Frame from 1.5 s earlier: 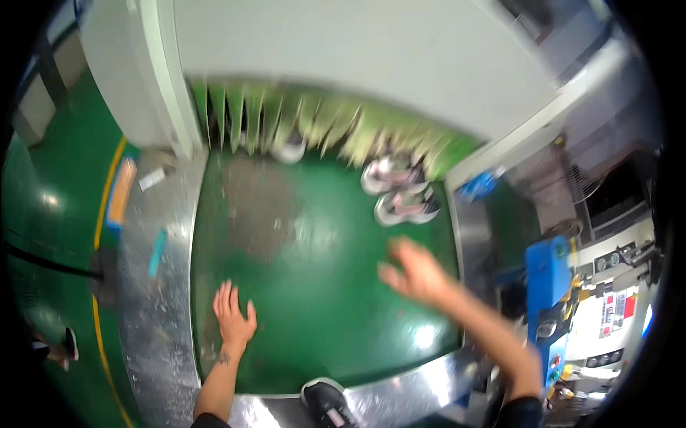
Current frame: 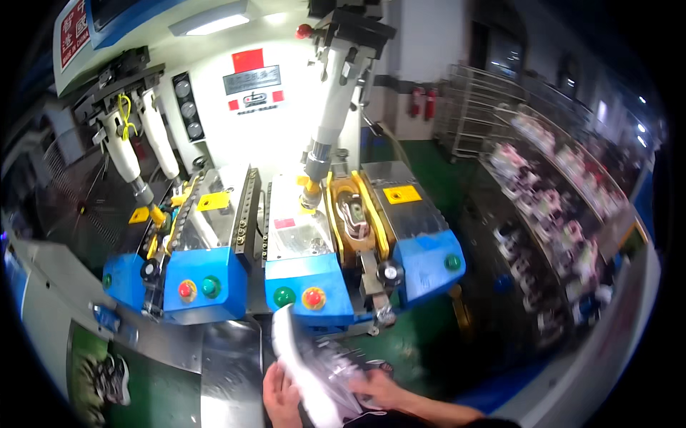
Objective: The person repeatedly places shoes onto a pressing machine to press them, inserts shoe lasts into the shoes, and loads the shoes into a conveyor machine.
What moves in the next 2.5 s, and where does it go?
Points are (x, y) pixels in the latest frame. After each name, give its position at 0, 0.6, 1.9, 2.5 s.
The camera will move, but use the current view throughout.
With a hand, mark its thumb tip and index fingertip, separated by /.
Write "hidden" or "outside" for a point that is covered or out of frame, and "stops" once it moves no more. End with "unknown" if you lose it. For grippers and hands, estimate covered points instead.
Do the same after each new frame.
black and pink sneaker with white sole: (319, 372) (447, 270) (361, 190) (361, 190)
black and pink sneaker with white sole: (352, 214) (357, 215) (295, 372) (261, 389)
right hand: (354, 387)/(350, 372) (455, 315)/(456, 301) (361, 220)/(368, 202) (294, 380)/(285, 375)

